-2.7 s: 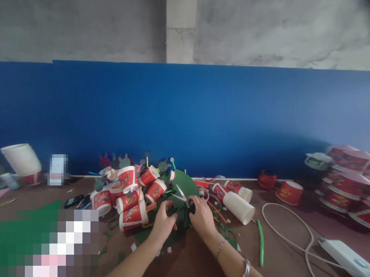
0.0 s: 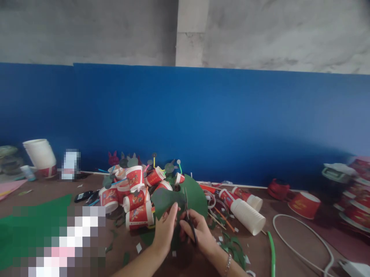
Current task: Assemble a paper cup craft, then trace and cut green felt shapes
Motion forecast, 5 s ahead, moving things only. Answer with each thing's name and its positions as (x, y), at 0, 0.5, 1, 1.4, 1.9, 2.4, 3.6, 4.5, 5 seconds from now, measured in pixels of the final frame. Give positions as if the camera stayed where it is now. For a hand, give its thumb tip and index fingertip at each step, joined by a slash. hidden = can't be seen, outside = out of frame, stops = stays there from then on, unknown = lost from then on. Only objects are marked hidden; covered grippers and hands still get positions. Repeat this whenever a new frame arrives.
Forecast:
black-handled scissors: (188, 216) (188, 216) (189, 215) (189, 215) (190, 214) (201, 205) (189, 214) stops
small dark green felt piece: (167, 202) (168, 201) (169, 201) (169, 201) (169, 200) (183, 204) (176, 198) stops
right hand: (178, 223)/(182, 222) (178, 221)/(181, 223) (178, 219)/(182, 224) (179, 219)/(182, 224) (180, 215)/(184, 222) (193, 204)/(195, 212) (180, 217)/(181, 222) (180, 214)/(183, 222) (181, 214)/(184, 221)

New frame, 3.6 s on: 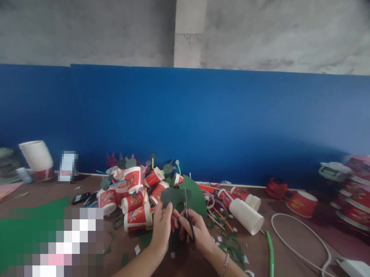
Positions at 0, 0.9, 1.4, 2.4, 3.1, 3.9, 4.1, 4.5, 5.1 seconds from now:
black-handled scissors: (187, 215) (188, 214) (189, 214) (184, 220) (196, 208) (193, 209) (193, 209) (188, 214) (186, 215)
small dark green felt piece: (175, 199) (174, 198) (175, 200) (171, 207) (174, 216) (183, 222) (184, 222) (179, 217) (179, 211)
left hand: (174, 203)/(171, 209) (174, 203)/(170, 211) (176, 204)/(171, 216) (165, 198)/(174, 194) (166, 199)/(177, 199) (182, 215)/(183, 201) (184, 215)/(183, 202) (176, 205)/(177, 208) (177, 207)/(180, 208)
right hand: (178, 217)/(180, 223) (178, 215)/(181, 223) (180, 214)/(183, 222) (176, 221)/(178, 229) (189, 207)/(189, 214) (184, 212)/(186, 218) (185, 210)/(188, 217) (179, 218)/(180, 220) (176, 224)/(181, 226)

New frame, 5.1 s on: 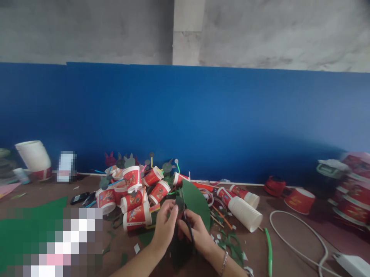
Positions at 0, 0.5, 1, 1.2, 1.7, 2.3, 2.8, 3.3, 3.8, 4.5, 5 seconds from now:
small dark green felt piece: (179, 209) (179, 209) (179, 209) (179, 210) (178, 211) (178, 211) (178, 211) (177, 215) stops

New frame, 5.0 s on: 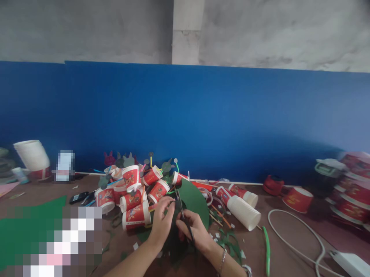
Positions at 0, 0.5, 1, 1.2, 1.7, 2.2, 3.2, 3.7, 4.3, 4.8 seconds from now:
black-handled scissors: (183, 214) (183, 214) (183, 216) (183, 215) (185, 212) (184, 214) (190, 208) (185, 212) stops
left hand: (173, 203)/(176, 202) (172, 202)/(174, 201) (173, 202)/(176, 203) (173, 202)/(175, 202) (176, 203)/(177, 206) (176, 205)/(177, 211) (178, 209)/(177, 214) (178, 205)/(180, 207) stops
right hand: (174, 222)/(178, 224) (173, 222)/(179, 226) (174, 223)/(177, 225) (174, 222)/(178, 226) (175, 219)/(180, 222) (175, 221)/(180, 224) (183, 209)/(183, 214) (177, 217)/(180, 219) (174, 223)/(178, 223) (175, 221)/(179, 224)

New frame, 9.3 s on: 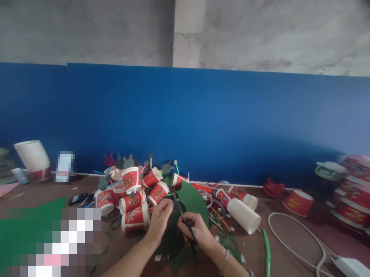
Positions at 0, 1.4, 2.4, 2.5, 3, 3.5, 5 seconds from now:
black-handled scissors: (183, 216) (182, 217) (183, 218) (183, 218) (182, 218) (182, 220) (194, 210)
left hand: (173, 203)/(174, 209) (172, 204)/(174, 209) (173, 204)/(174, 210) (173, 204)/(175, 209) (173, 204)/(174, 211) (173, 204)/(175, 210) (180, 209)/(177, 203)
right hand: (176, 226)/(180, 229) (176, 225)/(179, 229) (176, 226)/(180, 230) (176, 226)/(180, 231) (176, 227)/(180, 230) (177, 226)/(181, 231) (186, 210)/(189, 206)

